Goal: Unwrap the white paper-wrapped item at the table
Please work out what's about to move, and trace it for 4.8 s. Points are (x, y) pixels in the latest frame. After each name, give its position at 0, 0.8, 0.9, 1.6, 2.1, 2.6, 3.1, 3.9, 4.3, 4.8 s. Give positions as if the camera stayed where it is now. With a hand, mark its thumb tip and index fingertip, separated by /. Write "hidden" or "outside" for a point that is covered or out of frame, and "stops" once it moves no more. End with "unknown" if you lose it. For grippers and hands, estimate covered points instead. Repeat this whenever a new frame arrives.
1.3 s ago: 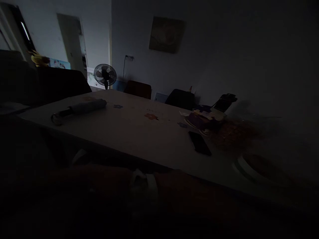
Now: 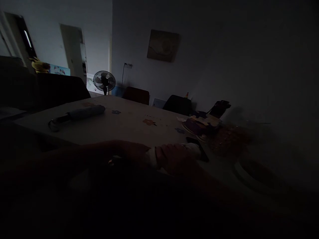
white patterned folding umbrella: (163, 157) (174, 186) (176, 188) (174, 191) (169, 161) (138, 140) (139, 143) (151, 147) (156, 145) (159, 131)
left hand: (146, 167)/(151, 163) (145, 169)/(152, 164) (146, 169)/(154, 164) (144, 174)/(146, 170) (146, 180)/(155, 154) (152, 152)/(153, 145) (146, 171)/(148, 159) (144, 163)/(139, 151) (144, 169)/(134, 144) (143, 152)/(143, 144)
right hand: (160, 154)/(158, 150) (160, 183)/(159, 173) (159, 175)/(156, 169) (164, 152)/(166, 154) unknown

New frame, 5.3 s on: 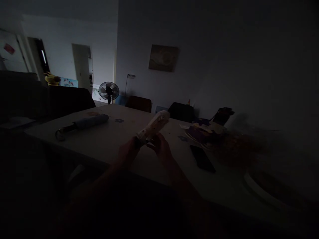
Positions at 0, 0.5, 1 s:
white patterned folding umbrella: (153, 129) (155, 134) (155, 135)
right hand: (159, 133)/(153, 133) (157, 136)/(152, 138) (154, 140)/(151, 141)

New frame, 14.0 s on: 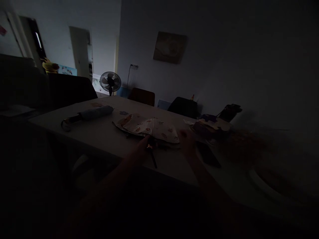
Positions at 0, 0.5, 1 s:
right hand: (179, 133)/(178, 133) (155, 134)/(151, 134) (175, 134)/(175, 132)

